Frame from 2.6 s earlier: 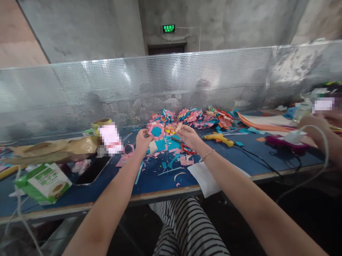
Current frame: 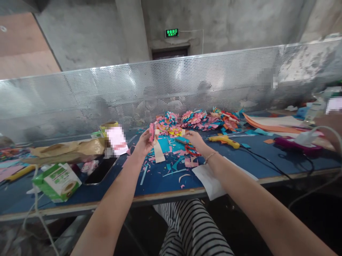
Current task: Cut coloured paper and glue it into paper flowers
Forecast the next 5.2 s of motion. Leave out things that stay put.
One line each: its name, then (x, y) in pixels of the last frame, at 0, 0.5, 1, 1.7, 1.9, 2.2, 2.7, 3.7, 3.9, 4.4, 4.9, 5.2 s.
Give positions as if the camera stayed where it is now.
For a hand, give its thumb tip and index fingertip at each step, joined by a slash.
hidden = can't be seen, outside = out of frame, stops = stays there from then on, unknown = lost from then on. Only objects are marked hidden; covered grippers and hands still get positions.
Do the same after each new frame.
pink and blue paper flower: (152, 132) (160, 140) (168, 143) (168, 136) (165, 135) (163, 145) (165, 142) (170, 142) stops
small cream paper piece: (183, 133) (181, 133) (175, 140) (180, 132) (182, 129) (182, 131) (181, 134) (173, 134) (169, 134) (168, 133) (166, 136) (167, 136)
left hand: (152, 131)/(152, 128) (159, 135)/(157, 133) (169, 141)/(166, 136) (166, 141)/(163, 137) (164, 140)/(160, 136) (162, 140)/(160, 135) (164, 138)/(159, 134) (166, 142)/(163, 134) (166, 143)/(162, 134) (166, 142)/(162, 134) (164, 141)/(165, 139) (166, 139)/(167, 142)
right hand: (183, 136)/(185, 137) (179, 135)/(183, 136) (174, 145)/(177, 144) (180, 135)/(182, 135) (182, 133)/(185, 133) (180, 134)/(184, 134) (180, 136)/(183, 134) (175, 141)/(177, 141) (176, 141)/(177, 141) (175, 140)/(175, 140) (176, 140)/(173, 139) (179, 140)/(174, 139)

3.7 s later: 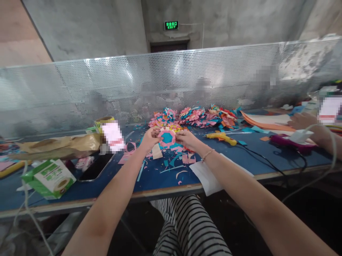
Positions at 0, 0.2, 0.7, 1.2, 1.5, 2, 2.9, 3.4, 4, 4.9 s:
pink and blue paper flower: (167, 138) (166, 138) (166, 137) (167, 136) (168, 138) (167, 139) (168, 142) (170, 149) stops
small cream paper piece: (171, 130) (167, 130) (165, 129) (164, 132) (164, 133) (164, 134) hidden hidden hidden hidden
long cream paper strip: (157, 151) (157, 151) (157, 151) (157, 151) (157, 151) (157, 151) (157, 151) (157, 151) (154, 147) (154, 145)
left hand: (164, 138)/(160, 130) (164, 139)/(160, 130) (163, 138)/(159, 130) (161, 137)/(162, 136) (163, 136)/(164, 138) (164, 134)/(163, 138) (166, 139)/(163, 141) (157, 148)/(152, 147) (156, 148)/(153, 141) (155, 141)/(152, 140)
right hand: (173, 138)/(174, 137) (173, 138)/(174, 138) (173, 136)/(173, 136) (174, 137)/(171, 135) (177, 137)/(171, 135) (175, 138)/(168, 138) (179, 133)/(180, 135) (183, 135)/(181, 135) (186, 137)/(184, 137) (180, 137)/(180, 137)

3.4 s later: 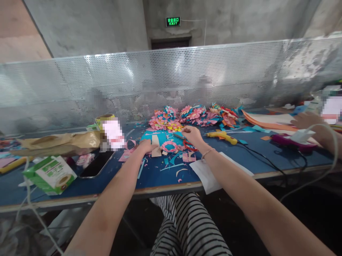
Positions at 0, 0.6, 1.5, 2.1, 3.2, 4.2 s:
long cream paper strip: (156, 146) (155, 145) (155, 143) (156, 138) (156, 150) (155, 152)
left hand: (157, 147)/(152, 145) (157, 146)/(154, 139) (156, 140)/(153, 138) (158, 139)/(155, 135) (166, 139)/(166, 138) (166, 140)/(168, 139)
right hand: (184, 134)/(182, 133) (187, 135)/(185, 136) (180, 136)/(181, 136) (175, 133)/(178, 134) (174, 142)/(169, 137) (174, 142)/(170, 138)

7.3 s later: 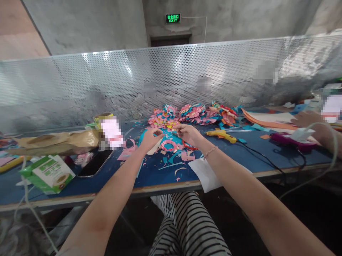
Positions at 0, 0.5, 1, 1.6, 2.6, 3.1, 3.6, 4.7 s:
long cream paper strip: (155, 146) hidden hidden hidden (155, 145) (154, 136) (152, 126) (155, 127)
red-handled scissors: (184, 142) hidden hidden hidden (184, 139) (182, 131) (178, 129) (175, 136)
left hand: (164, 135)/(163, 135) (165, 134)/(166, 135) (163, 134)/(164, 136) (163, 135)/(163, 136) (157, 142)/(154, 143) unknown
right hand: (180, 133)/(174, 129) (177, 135)/(170, 133) (175, 137)/(168, 134) (176, 135)/(168, 134) (185, 144)/(186, 134) (183, 134)/(189, 128) (176, 132)/(179, 126) (173, 137)/(173, 131)

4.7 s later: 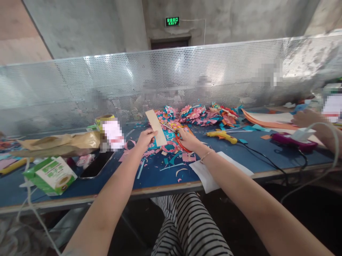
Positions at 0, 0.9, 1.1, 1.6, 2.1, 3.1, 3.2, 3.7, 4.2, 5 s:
long cream paper strip: (156, 128) (146, 122) (145, 122) (145, 122) (145, 121) (148, 123) stops
left hand: (160, 132)/(157, 134) (152, 124)/(151, 127) (152, 124)/(151, 127) (152, 125)/(150, 127) (152, 124)/(150, 128) (157, 128)/(156, 129) stops
right hand: (174, 138)/(174, 132) (172, 141)/(172, 136) (172, 141)/(172, 136) (172, 140)/(172, 137) (171, 141)/(172, 138) (170, 142)/(173, 141) (170, 142)/(174, 141) (170, 142)/(174, 142) (169, 141)/(174, 143) (170, 141)/(172, 140)

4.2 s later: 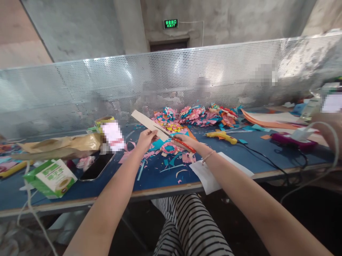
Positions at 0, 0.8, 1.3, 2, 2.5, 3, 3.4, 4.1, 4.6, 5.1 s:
long cream paper strip: (150, 124) (150, 124) (153, 126) (154, 127) (155, 128) stops

